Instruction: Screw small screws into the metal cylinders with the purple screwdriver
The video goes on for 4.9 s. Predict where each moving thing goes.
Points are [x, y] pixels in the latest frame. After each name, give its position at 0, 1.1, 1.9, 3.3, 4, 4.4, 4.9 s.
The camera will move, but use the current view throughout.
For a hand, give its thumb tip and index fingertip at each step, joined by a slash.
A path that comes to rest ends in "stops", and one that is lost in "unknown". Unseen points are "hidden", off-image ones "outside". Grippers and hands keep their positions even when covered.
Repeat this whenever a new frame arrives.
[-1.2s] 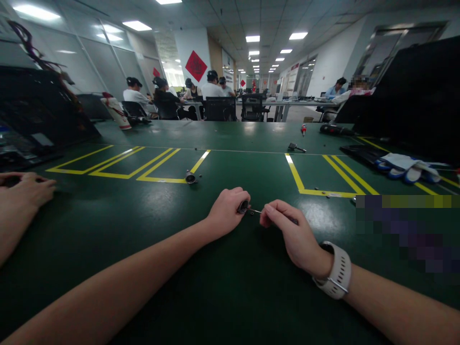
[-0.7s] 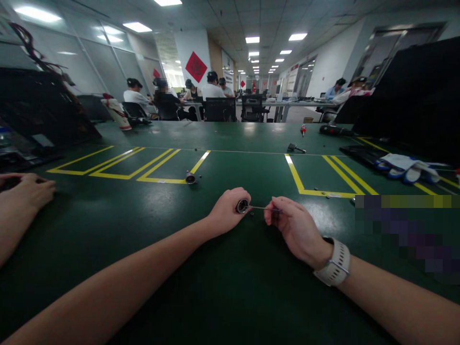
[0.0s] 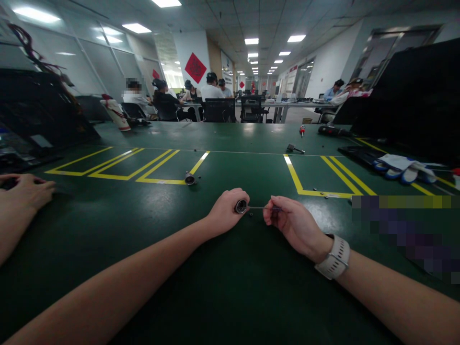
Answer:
purple screwdriver: [272, 209] [270, 210] [267, 208] [273, 210] [274, 210] [277, 209] [283, 196]
left hand: [247, 208]/[245, 209] [243, 208]/[245, 206] [247, 205]/[245, 206] [244, 209]/[246, 213] [241, 205]/[242, 204] [245, 206]/[244, 203] [259, 224]/[254, 217]
right hand: [271, 196]/[270, 209] [271, 202]/[266, 214] [268, 200]/[264, 213] [271, 198]/[269, 211] [274, 198]/[274, 211] [275, 197]/[275, 209] [273, 194]/[270, 193]

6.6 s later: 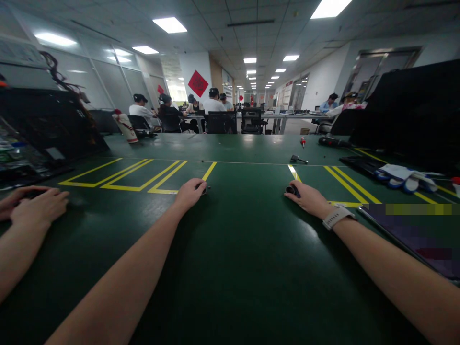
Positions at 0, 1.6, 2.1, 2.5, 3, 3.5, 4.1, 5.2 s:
purple screwdriver: [296, 190] hidden [295, 330] [322, 248] [309, 234] [287, 255] [302, 274] [321, 287]
metal cylinder with shaft: [291, 191] [300, 173] stops
metal cylinder with shaft: [203, 189] hidden [280, 298] [269, 300] [243, 254] [268, 305] [240, 225] [254, 242]
left hand: [205, 183]/[207, 185] [220, 208]/[224, 203] [301, 316]/[298, 280] outside/[302, 278] [260, 269]/[245, 258] outside/[278, 309] [261, 236]/[248, 225] [262, 255]/[263, 236]

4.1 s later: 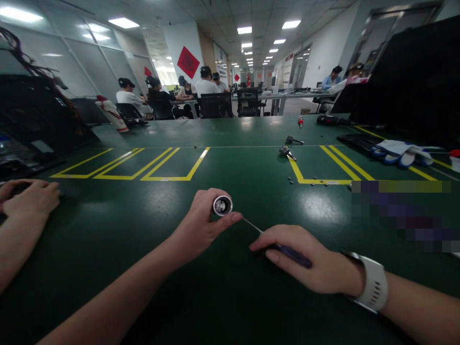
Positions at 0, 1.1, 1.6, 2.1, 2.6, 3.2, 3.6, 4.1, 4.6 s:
purple screwdriver: [279, 246] [296, 257] [282, 265] [281, 267] [279, 272] [277, 274] [277, 274] [277, 275] [296, 225]
metal cylinder with shaft: [223, 205] [238, 221] [240, 223] [240, 228] [241, 229] [241, 229] [242, 228] [242, 228] [236, 219]
left hand: [241, 214]/[231, 206] [245, 233]/[246, 215] [247, 231]/[249, 214] [247, 231]/[251, 221] [246, 233]/[254, 221] [247, 230]/[255, 217] [247, 231]/[255, 216] [246, 232]/[254, 216] [241, 228]/[242, 209]
right hand: [271, 255]/[252, 249] [269, 242]/[280, 266] [265, 265]/[262, 264] [264, 266]/[260, 266] [262, 267]/[259, 269] [263, 270]/[260, 274] [261, 269]/[260, 273] [262, 268]/[259, 272] [277, 210]/[289, 235]

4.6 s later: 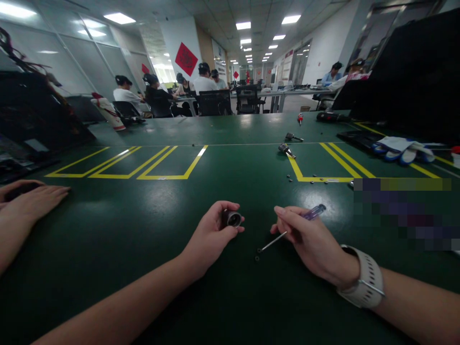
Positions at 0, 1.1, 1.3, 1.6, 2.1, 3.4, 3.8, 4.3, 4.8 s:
purple screwdriver: [295, 225] [293, 223] [292, 238] [293, 266] [289, 265] [280, 271] [297, 235] [294, 243] [300, 280]
metal cylinder with shaft: [233, 218] [240, 215] [241, 216] [242, 212] [242, 216] [241, 230] [234, 222] [237, 218] [239, 217]
small black screw: [257, 258] [257, 258] [257, 258] [257, 258] [257, 258] [257, 258] [257, 258] [258, 257] [247, 245]
left hand: [238, 228]/[239, 209] [247, 229]/[241, 209] [248, 231]/[243, 209] [247, 226]/[241, 204] [248, 229]/[245, 207] [243, 230]/[253, 224] [238, 220]/[239, 206] [242, 224]/[239, 208] [244, 221]/[240, 206]
right hand: [275, 210]/[287, 235] [271, 206]/[279, 230] [263, 224]/[279, 250] [266, 251]/[274, 270] [267, 261]/[267, 266] [260, 265]/[259, 271] [275, 215]/[285, 248] [267, 228]/[279, 260] [275, 262]/[275, 278]

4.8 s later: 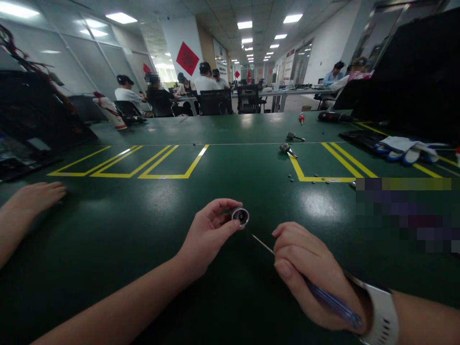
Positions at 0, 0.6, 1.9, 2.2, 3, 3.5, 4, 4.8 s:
purple screwdriver: [302, 280] [279, 238] [281, 262] [274, 268] [271, 278] [272, 285] [278, 287] [279, 287]
metal cylinder with shaft: [240, 217] [235, 211] [238, 217] [242, 222] [240, 226] stops
small black screw: [248, 245] [236, 232] hidden hidden hidden hidden hidden hidden
left hand: [245, 220]/[241, 206] [241, 216]/[236, 201] [242, 222]/[240, 206] [244, 228]/[243, 214] [241, 227]/[246, 220] [242, 223]/[242, 219] stops
right hand: [277, 262]/[276, 278] [258, 239]/[255, 240] [273, 262]/[253, 256] [265, 262]/[246, 258] [261, 269]/[248, 267] [263, 270]/[250, 272] [270, 276]/[252, 279] [272, 277]/[251, 279]

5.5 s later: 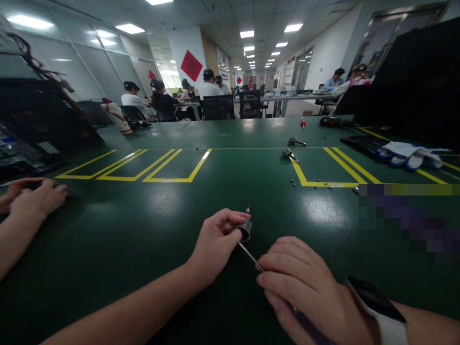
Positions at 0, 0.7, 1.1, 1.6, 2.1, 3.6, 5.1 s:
purple screwdriver: [283, 295] [283, 295] [285, 292] [276, 281] [281, 283] [282, 273] [285, 207]
metal cylinder with shaft: [244, 230] [261, 201] [272, 190] [288, 182] [286, 182] [277, 182] [249, 199]
left hand: [246, 231]/[246, 225] [265, 205]/[267, 197] [274, 194]/[279, 186] [286, 186]/[294, 179] [285, 185]/[292, 179] [277, 185]/[282, 178] [259, 204]/[254, 201]
right hand: [277, 287]/[257, 293] [277, 286]/[254, 285] [276, 285]/[257, 284] [269, 276]/[251, 277] [270, 279]/[255, 280] [275, 271]/[260, 273] [270, 203]/[264, 209]

